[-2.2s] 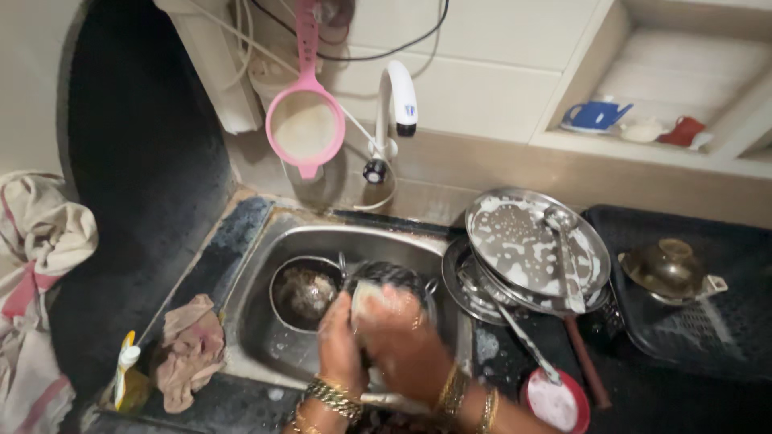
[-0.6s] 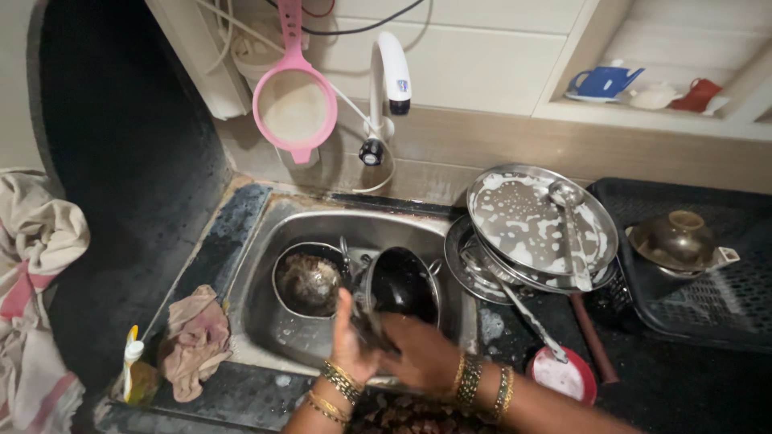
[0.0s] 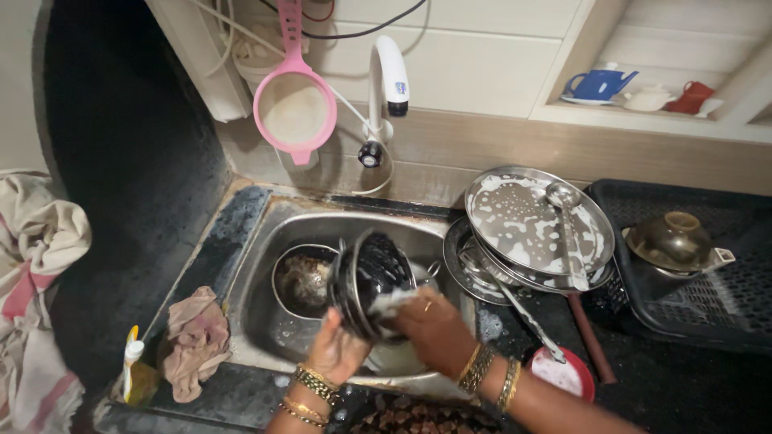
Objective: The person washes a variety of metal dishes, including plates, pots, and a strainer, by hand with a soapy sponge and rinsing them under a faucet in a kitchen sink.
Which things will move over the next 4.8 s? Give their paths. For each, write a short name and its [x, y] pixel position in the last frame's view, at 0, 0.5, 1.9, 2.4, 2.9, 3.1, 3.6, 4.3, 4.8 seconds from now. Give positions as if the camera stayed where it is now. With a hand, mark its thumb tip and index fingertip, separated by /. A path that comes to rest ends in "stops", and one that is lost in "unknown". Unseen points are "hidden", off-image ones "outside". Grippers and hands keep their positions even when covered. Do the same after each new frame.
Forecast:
small black pot: [372, 287] [390, 300] [367, 345] [391, 346] [399, 348] [395, 354] [395, 344] [382, 352] [381, 353]
pale soapy sponge: [391, 306] [359, 320] [369, 383] hidden hidden hidden [378, 400] [381, 376] [380, 381]
left hand: [336, 309]/[366, 297] [326, 299]/[368, 294] [359, 329]/[349, 312] [378, 333]/[383, 312] [385, 340]/[391, 318] [385, 340]/[390, 318] [384, 334]/[388, 314] [374, 338]/[377, 314] [374, 331]/[370, 310]
right hand: [380, 335]/[379, 323] [368, 379]/[361, 330] [363, 400]/[354, 383] [368, 402]/[357, 377] [364, 367]/[352, 354] [365, 370]/[362, 350] [364, 390]/[350, 375] [376, 424]/[378, 394] [377, 421]/[371, 401]

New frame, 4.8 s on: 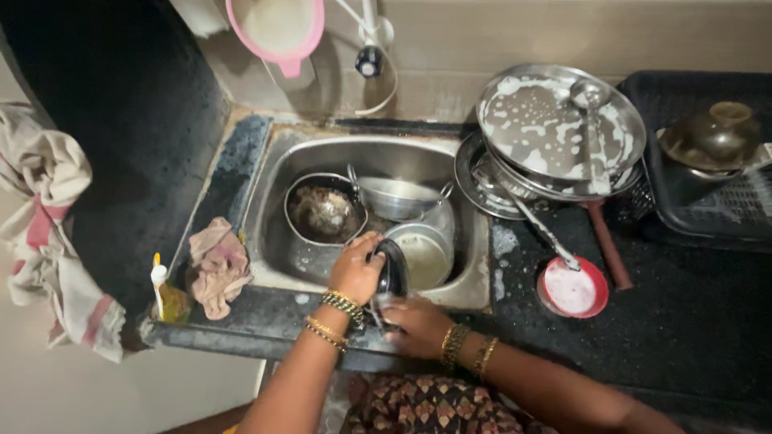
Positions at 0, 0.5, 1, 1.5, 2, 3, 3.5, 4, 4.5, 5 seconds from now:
small black pot: [390, 277] [401, 273] [402, 284] [404, 276] [392, 270] [395, 283] [400, 288] [378, 290] [399, 291] [386, 228]
pale soapy sponge: [391, 302] [391, 306] [388, 272] hidden hidden [390, 324] [387, 322] [383, 319] [422, 235] [444, 203]
left hand: [382, 256]/[378, 237] [380, 260]/[387, 239] [372, 271]/[375, 248] [372, 269]/[374, 249] [380, 262]/[374, 239] [379, 269]/[381, 244] [384, 278]/[390, 252] [355, 259]/[357, 246] [380, 255]/[372, 267] [326, 214]/[343, 211]
right hand: [389, 338]/[383, 321] [401, 314]/[389, 310] [386, 296]/[377, 273] [380, 315]/[376, 310] [367, 315]/[358, 307] [389, 319]/[381, 315] [373, 320]/[355, 304] [378, 330]/[374, 314] [402, 256]/[400, 239] [429, 230]/[427, 194]

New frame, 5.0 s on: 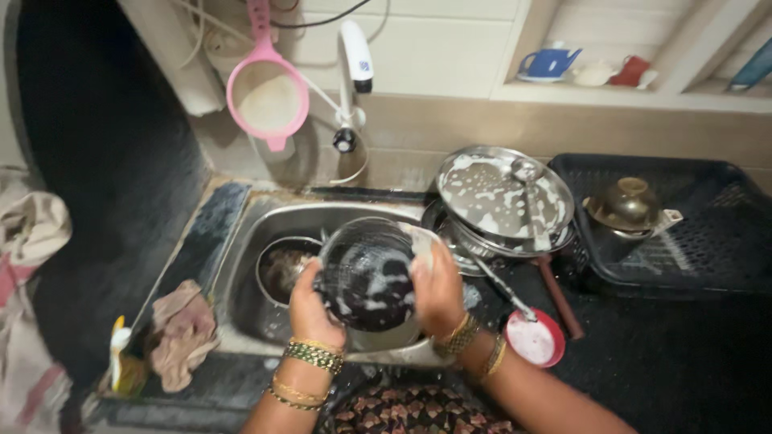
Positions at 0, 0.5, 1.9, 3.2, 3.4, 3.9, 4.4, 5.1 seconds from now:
small black pot: [369, 275] [406, 294] [512, 315] stops
pale soapy sponge: [421, 246] [443, 245] [580, 358] [595, 349] [545, 318] [366, 296] [370, 254] hidden
large burnt metal pan: [287, 270] [287, 270] [304, 274] [291, 262] [327, 264] [391, 276] [404, 280] [381, 260]
left hand: [317, 261]/[332, 258] [363, 261]/[373, 272] [301, 299]/[308, 312] [259, 302]/[258, 302] [286, 304]/[288, 300] [339, 290]/[328, 267] [352, 291]/[341, 263] [335, 273]/[316, 245]
right hand: [410, 268]/[407, 238] [438, 255]/[429, 250] [544, 331]/[548, 330] [571, 314]/[575, 307] [550, 306]/[546, 298] [376, 316]/[367, 298] [372, 259]/[368, 246] [356, 315]/[350, 298]

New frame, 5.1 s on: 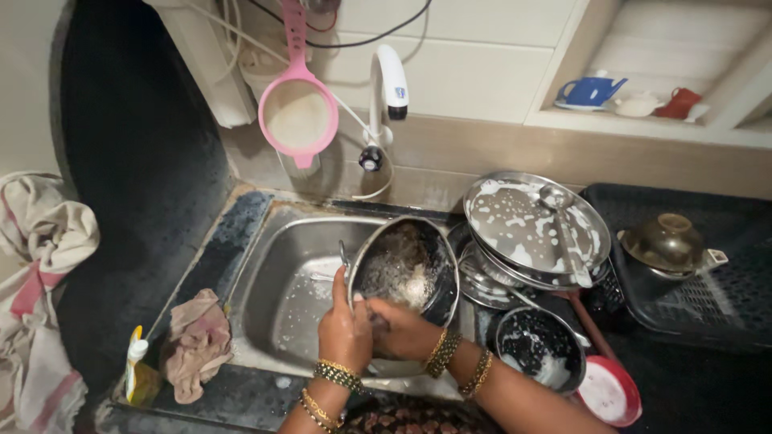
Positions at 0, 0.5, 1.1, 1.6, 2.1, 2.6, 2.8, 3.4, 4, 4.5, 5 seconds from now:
pale soapy sponge: hidden hidden [362, 335] [360, 335] [364, 277] [404, 261] [400, 267] [385, 288] [368, 298] hidden hidden
large burnt metal pan: [404, 283] [394, 272] [370, 284] [364, 279] [406, 297] [405, 299] [416, 301] [402, 297] [398, 299] [349, 260] [354, 289]
left hand: [357, 296]/[337, 264] [347, 287]/[329, 257] [313, 285]/[303, 264] [316, 297]/[302, 268] [350, 292]/[337, 257] [359, 302]/[346, 266] [366, 302]/[355, 265] [352, 294]/[339, 258] [348, 291]/[338, 256] [315, 279]/[288, 261] [320, 285]/[298, 266]
right hand: [375, 340]/[369, 322] [361, 338]/[360, 326] [379, 356]/[380, 339] [389, 338]/[386, 331] [378, 297]/[365, 273] [394, 274]/[395, 248] [372, 313]/[363, 298] [389, 301]/[382, 282] [380, 310]/[368, 282] [386, 315]/[380, 312] [382, 333]/[390, 324]

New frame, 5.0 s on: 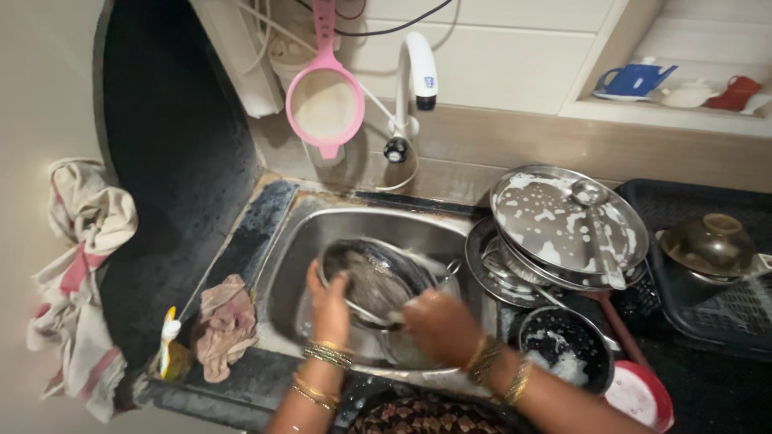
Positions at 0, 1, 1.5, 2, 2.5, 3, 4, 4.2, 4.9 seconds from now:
pale soapy sponge: hidden [436, 286] [431, 271] [426, 252] [417, 229] [424, 244] [459, 241] [390, 305] [399, 247]
large burnt metal pan: [376, 283] [424, 300] [407, 295] [395, 316] [404, 289] [404, 303] [387, 287] [390, 280] [378, 289]
left hand: [343, 277]/[322, 258] [380, 290]/[375, 255] [361, 286]/[351, 253] [355, 286]/[354, 289] [362, 290]/[373, 302] [356, 301]/[368, 309] [309, 284]/[330, 275] [322, 292]/[347, 282] [319, 285]/[347, 276]
right hand: [402, 329]/[411, 320] [413, 309]/[414, 287] [396, 355]/[390, 337] [419, 287]/[413, 259] [423, 245]/[414, 217] [431, 249]/[411, 233] [442, 264]/[437, 224] [398, 341]/[384, 316] [404, 277]/[391, 246]

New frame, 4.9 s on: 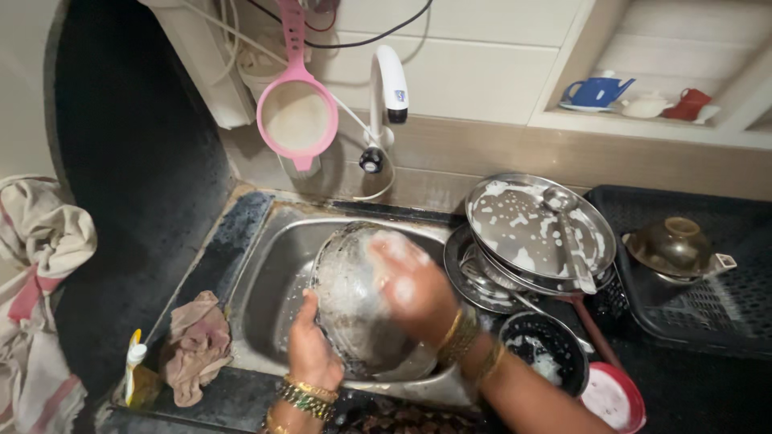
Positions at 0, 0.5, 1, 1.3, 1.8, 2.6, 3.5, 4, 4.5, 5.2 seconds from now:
pale soapy sponge: [388, 253] [381, 293] [474, 352] [610, 368] [655, 412] outside outside [470, 386] [341, 280] [377, 224]
large burnt metal pan: [368, 295] [396, 298] [393, 294] [455, 349] [569, 373] [579, 365] stops
steel two-handled wok: hidden hidden hidden [403, 274] [403, 274] [403, 274] [367, 288] [316, 270] [340, 279] [345, 276]
red soap bowl: [610, 398] [610, 398] [610, 398] [634, 406] [663, 416] outside stops
left hand: [308, 292]/[336, 283] [342, 293]/[367, 295] [340, 298]/[364, 290] [461, 406]/[453, 386] [537, 414]/[538, 413] [390, 333]/[372, 314] [365, 330]/[371, 320] [270, 267]/[284, 271] [307, 278]/[316, 290] [319, 274]/[331, 286]
right hand: [393, 283]/[381, 252] [393, 310]/[388, 273] [496, 318]/[466, 331] [588, 379]/[586, 366] [616, 426]/[625, 407] outside outside [464, 382]/[460, 377] [326, 307]/[329, 275] [370, 241]/[370, 220]

